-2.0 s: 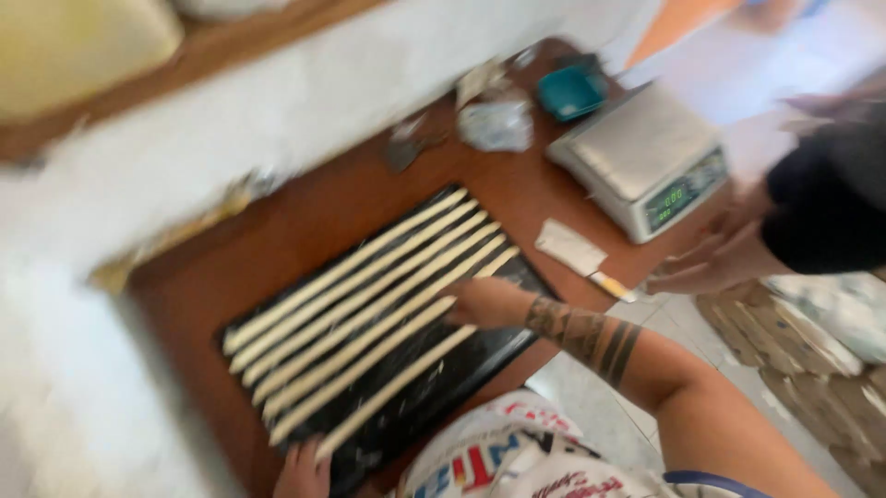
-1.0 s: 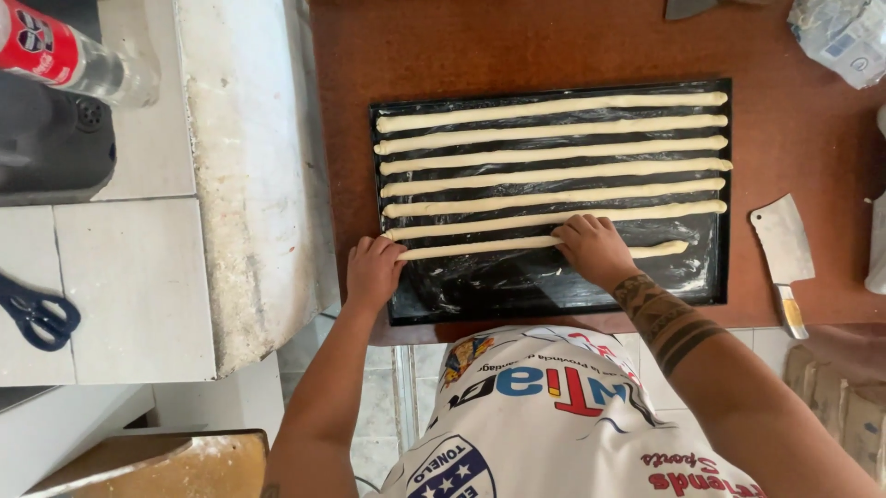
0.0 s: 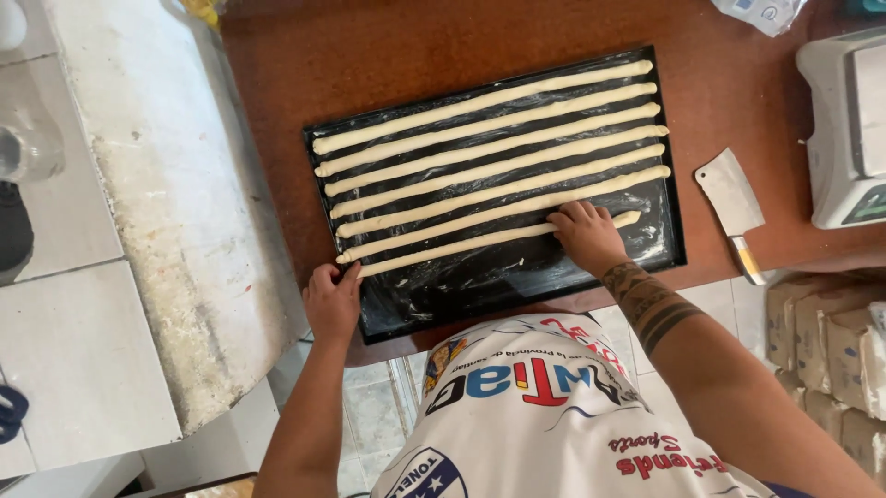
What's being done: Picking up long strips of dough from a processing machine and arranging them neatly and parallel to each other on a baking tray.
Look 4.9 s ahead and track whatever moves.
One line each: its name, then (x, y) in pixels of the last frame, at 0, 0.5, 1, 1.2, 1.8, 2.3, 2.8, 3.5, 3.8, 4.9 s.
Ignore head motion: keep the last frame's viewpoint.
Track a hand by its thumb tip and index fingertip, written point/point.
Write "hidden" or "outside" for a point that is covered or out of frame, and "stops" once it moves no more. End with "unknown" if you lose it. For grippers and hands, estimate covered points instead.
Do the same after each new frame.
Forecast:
long dough strip: (490, 238) (494, 235) (496, 235) (505, 234) (512, 235) (516, 232) (510, 234) (523, 226) (517, 234) (506, 237)
left hand: (358, 278)/(356, 267) (358, 283)/(354, 263) (540, 240)/(543, 218) (550, 232)/(553, 218) (586, 217)/(582, 208) (640, 241)/(646, 204) (644, 236)/(654, 199) (378, 284)/(368, 264) (374, 281)/(368, 269) (364, 281)/(353, 270)
right hand: (556, 236)/(553, 219) (597, 230)/(601, 210) (616, 221)/(615, 202) (640, 203)/(641, 193) (653, 200)/(657, 191) (669, 197)/(669, 176) (665, 207)/(667, 181) (569, 238)/(567, 218) (420, 276)/(403, 260) (454, 254)/(444, 243)

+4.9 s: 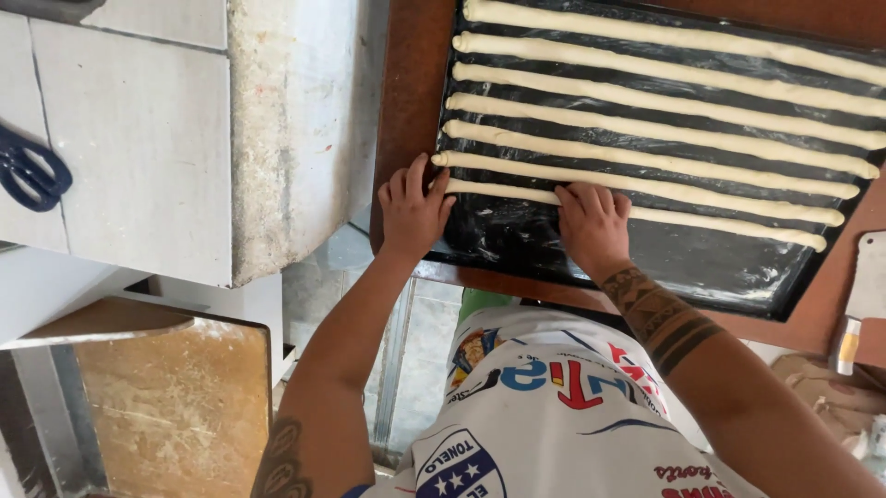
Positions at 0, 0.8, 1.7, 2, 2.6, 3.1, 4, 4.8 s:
long dough strip: (626, 210) (642, 209) (646, 209) (653, 208) (663, 212) stops
left hand: (454, 190)/(446, 172) (517, 230)/(518, 189) (602, 256)/(630, 214) (512, 218)/(522, 176) (496, 170)/(475, 118) (508, 155)/(480, 96) (529, 49)/outside (411, 220)/(398, 217)
right hand: (561, 204)/(558, 188) (562, 244)/(587, 201) (714, 220)/(766, 207) (740, 230)/(792, 216) (703, 271)/(737, 251) (686, 285)/(719, 267) (670, 300)/(706, 289) (784, 288)/(781, 292)

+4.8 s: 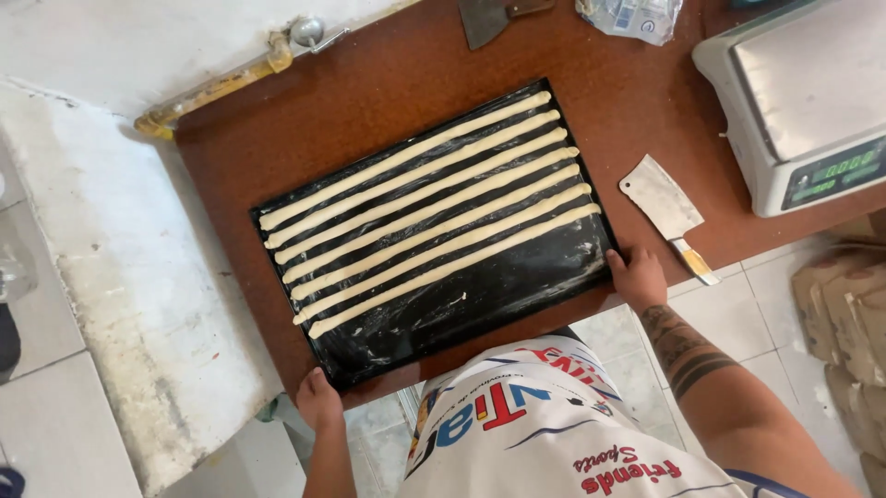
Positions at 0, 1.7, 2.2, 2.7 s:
black baking tray: (436, 232) (444, 250) (520, 261) (496, 301)
long dough strip: (457, 264) (474, 305) (525, 292) (499, 323)
right hand: (609, 253)/(621, 254) (592, 252)/(594, 286) (705, 320)/(684, 350) (651, 250)/(651, 251)

